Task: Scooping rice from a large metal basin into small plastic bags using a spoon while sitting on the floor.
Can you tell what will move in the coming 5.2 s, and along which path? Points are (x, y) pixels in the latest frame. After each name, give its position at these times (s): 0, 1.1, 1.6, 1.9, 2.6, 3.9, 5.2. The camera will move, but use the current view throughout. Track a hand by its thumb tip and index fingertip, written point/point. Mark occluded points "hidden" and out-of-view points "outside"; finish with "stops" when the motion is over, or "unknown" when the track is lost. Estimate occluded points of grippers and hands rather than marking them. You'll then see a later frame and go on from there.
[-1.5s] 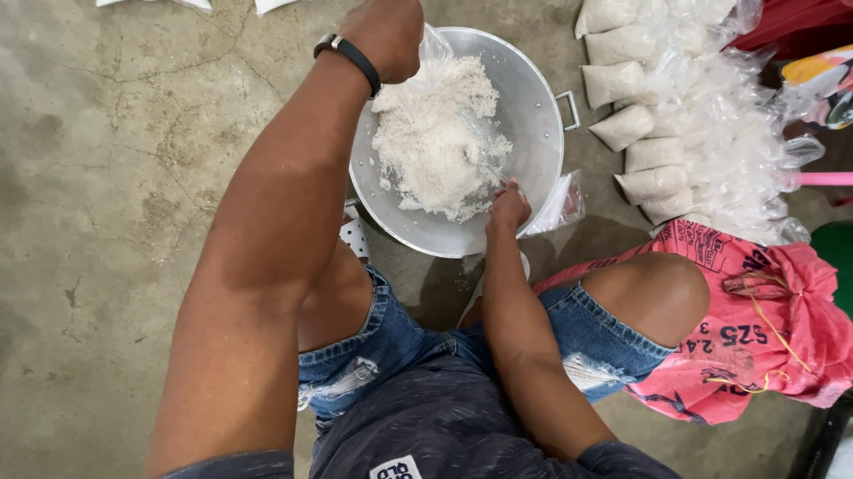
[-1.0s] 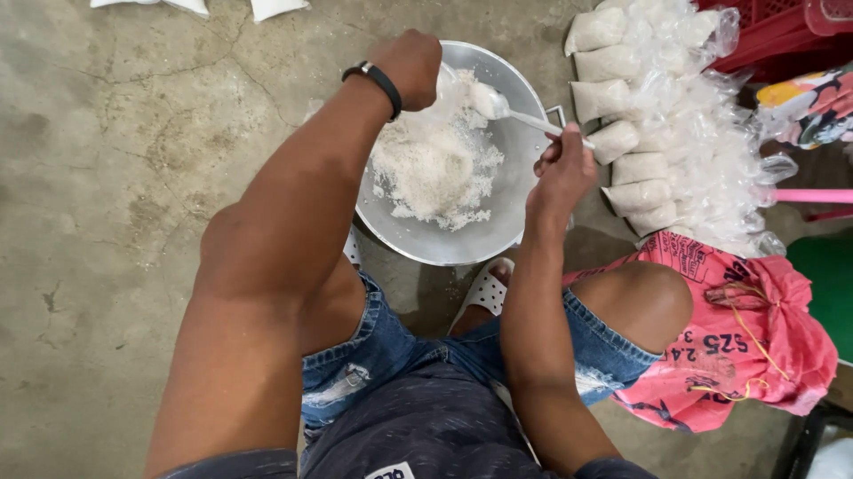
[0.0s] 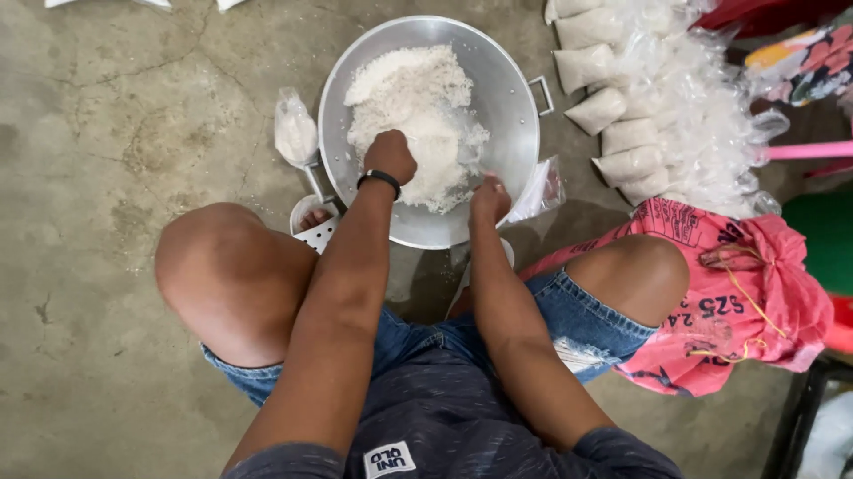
metal spoon: (476, 170) (485, 154) (474, 154) (449, 151) (471, 172) (468, 174) (463, 162)
left hand: (399, 151)/(400, 157) (391, 158)/(392, 145) (393, 164)/(393, 145) stops
right hand: (496, 171)/(482, 182) (505, 166)/(488, 179) (498, 163)/(483, 175) (476, 154)/(465, 167) (485, 178)/(479, 173) (484, 178)/(477, 174) (493, 171)/(479, 173)

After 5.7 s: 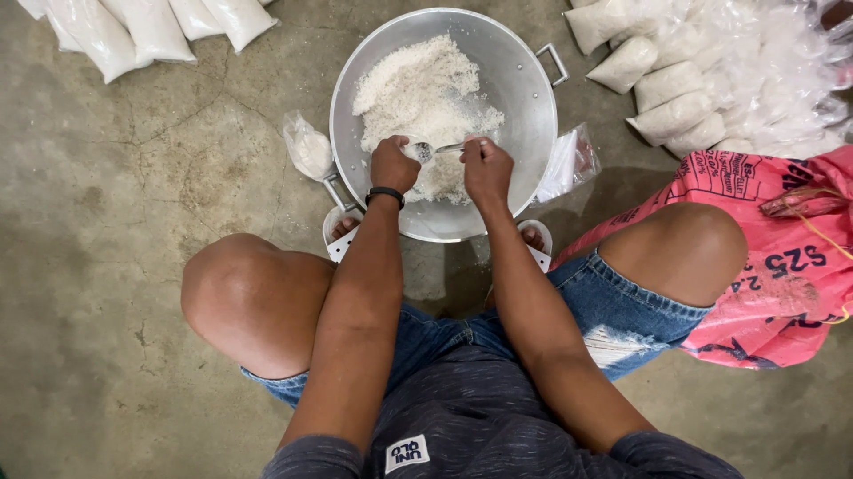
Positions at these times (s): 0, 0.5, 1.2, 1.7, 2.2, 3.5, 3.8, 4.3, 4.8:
metal spoon: (439, 149) (437, 146) (483, 130) (485, 130) (480, 132) (494, 142) (488, 169) (447, 144) (491, 154)
right hand: (469, 143)/(458, 154) (463, 141)/(454, 153) (508, 140)/(497, 142) (515, 136)/(499, 148) (509, 143)/(501, 139) (516, 147)/(510, 143) (513, 165)/(504, 164) (485, 140)/(475, 139) (503, 163)/(496, 160)

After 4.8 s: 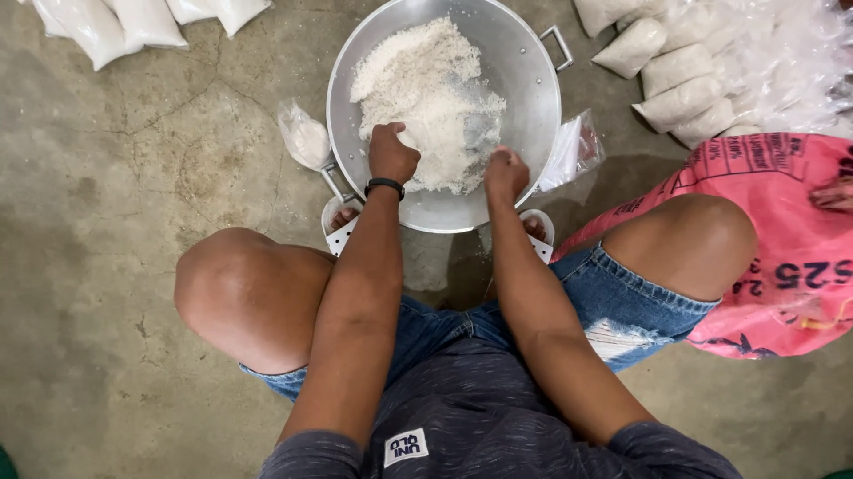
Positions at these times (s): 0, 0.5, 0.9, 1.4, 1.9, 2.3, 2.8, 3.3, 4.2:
metal spoon: (493, 141) (460, 128) (497, 123) (480, 132) (439, 138) (485, 132) (474, 128) (468, 118) (464, 119)
right hand: (506, 150)/(498, 148) (497, 124)/(483, 127) (514, 134)/(512, 129) (504, 139)/(492, 140) (466, 138)/(457, 141) (507, 142)/(496, 145) (501, 137)/(490, 137) (492, 132)/(483, 132) (496, 131)/(484, 131)

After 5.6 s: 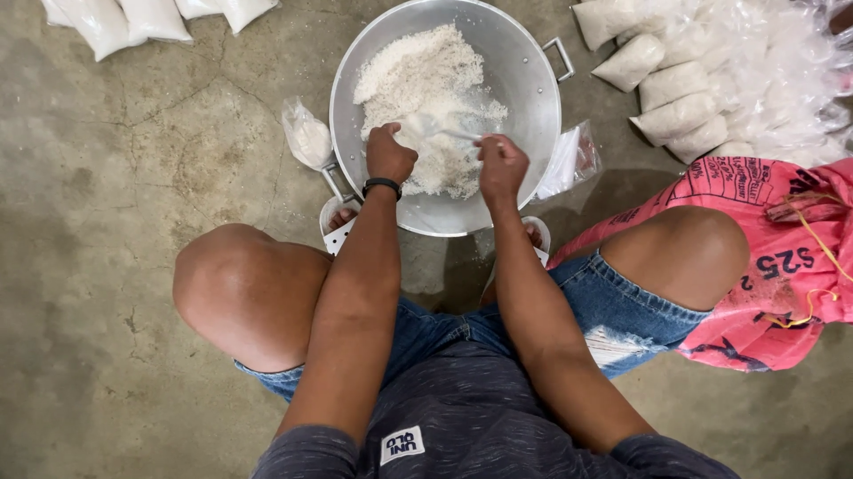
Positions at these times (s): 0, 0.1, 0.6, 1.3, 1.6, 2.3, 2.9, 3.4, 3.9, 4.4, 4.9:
metal spoon: (450, 132) (438, 139) (488, 154) (447, 131) (485, 141) (446, 135) (483, 128) (489, 148) (476, 155) (445, 135) (489, 151)
left hand: (409, 156)/(397, 129) (409, 156)/(396, 128) (409, 157)/(397, 129) (407, 158)/(395, 129) (409, 156)/(395, 127) (409, 154)/(395, 125) (419, 157)/(411, 126) (403, 140)/(397, 113) (405, 137)/(394, 120) (394, 140)/(389, 124) (397, 136)/(389, 124)
right hand: (485, 139)/(473, 142) (472, 141)/(461, 147) (495, 159)/(488, 162) (481, 138)/(471, 147) (507, 152)/(496, 164) (477, 138)/(468, 143) (503, 144)/(490, 157) (498, 161)/(488, 176) (487, 156)/(478, 163) (480, 136)/(469, 139) (501, 159)/(489, 167)

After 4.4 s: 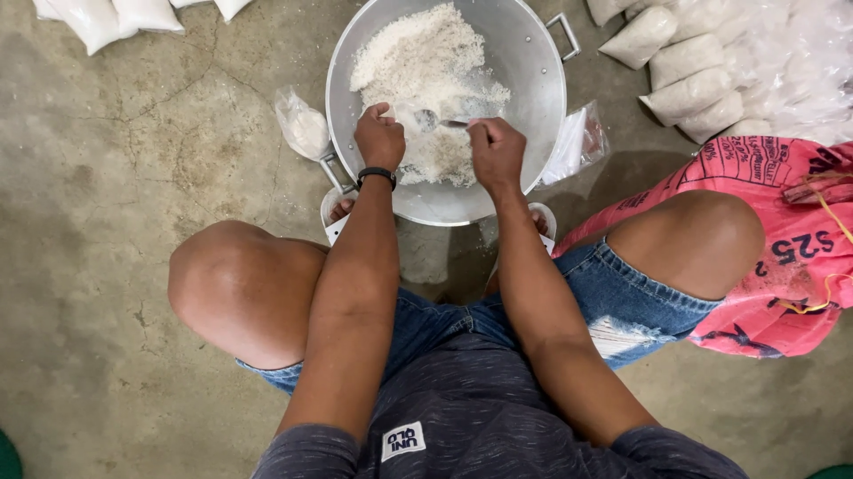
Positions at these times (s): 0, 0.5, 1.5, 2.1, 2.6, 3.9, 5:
metal spoon: (444, 121) (491, 137) (450, 122) (484, 123) (472, 118) (474, 134) (482, 137)
right hand: (480, 122)/(469, 125) (503, 145)/(491, 154) (482, 125)/(474, 129) (504, 140)/(492, 147) (499, 127)/(486, 127) (494, 143)/(482, 148) (491, 146)/(482, 158)

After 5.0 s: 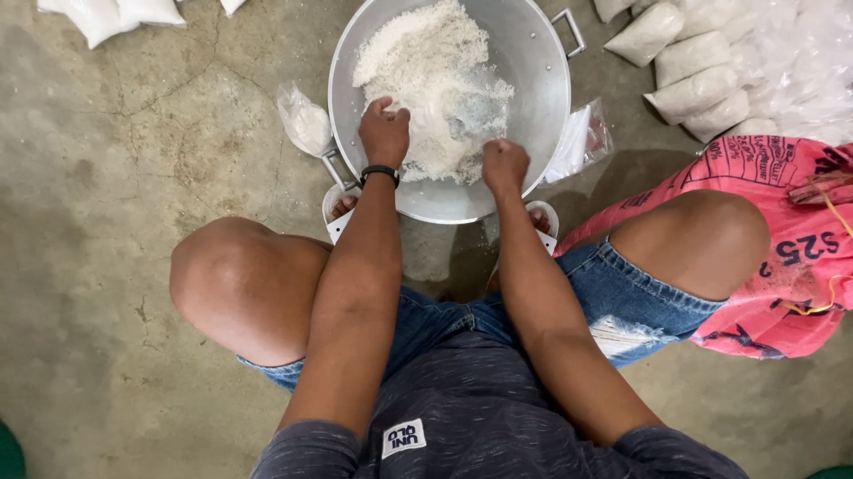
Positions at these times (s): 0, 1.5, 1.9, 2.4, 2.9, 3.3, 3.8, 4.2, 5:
metal spoon: (484, 134) (443, 122) (489, 124) (473, 126) (429, 128) (431, 116) (495, 126) (483, 132) (496, 129)
small clear plastic bag: (412, 113) (413, 124) (416, 126) stops
left hand: (404, 113)/(392, 102) (392, 120)/(392, 117) (403, 114)/(396, 117) (399, 116)/(397, 116) (403, 118)/(402, 116) (397, 117)/(397, 117) (390, 117)/(393, 118) (394, 118)/(395, 118) (398, 121)/(400, 119)
right hand: (493, 144)/(484, 156) (467, 130)/(460, 139) (503, 143)/(491, 147) (492, 132)/(481, 132) (450, 133)/(446, 133) (453, 121)/(447, 129) (511, 132)/(502, 146) (501, 135)/(483, 148) (499, 139)/(492, 152)

